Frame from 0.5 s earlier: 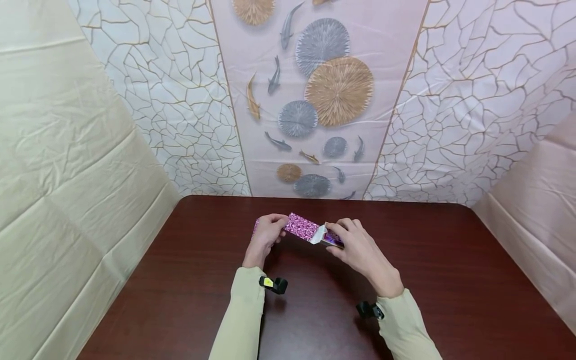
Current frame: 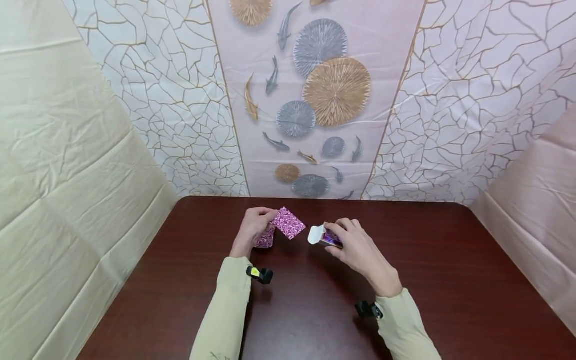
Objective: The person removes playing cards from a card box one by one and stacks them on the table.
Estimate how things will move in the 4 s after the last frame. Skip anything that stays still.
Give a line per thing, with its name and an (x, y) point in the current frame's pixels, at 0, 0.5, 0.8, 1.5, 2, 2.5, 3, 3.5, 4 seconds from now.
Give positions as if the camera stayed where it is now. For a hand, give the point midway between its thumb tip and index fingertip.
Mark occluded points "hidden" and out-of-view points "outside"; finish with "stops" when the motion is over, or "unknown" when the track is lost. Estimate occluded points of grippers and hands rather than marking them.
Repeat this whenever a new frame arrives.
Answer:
pink patterned playing card: (288, 223) (274, 224) (272, 226) (265, 230) stops
purple card box with white flap: (329, 238) (331, 237) (333, 238) (334, 242) (338, 242) (348, 239) (357, 237) (363, 238) hidden
left hand: (284, 212) (274, 210) (273, 212) (269, 215) (268, 215) stops
right hand: (331, 235) (333, 235) (335, 236) (337, 239) (341, 240) (351, 236) (362, 232) (368, 232) unknown

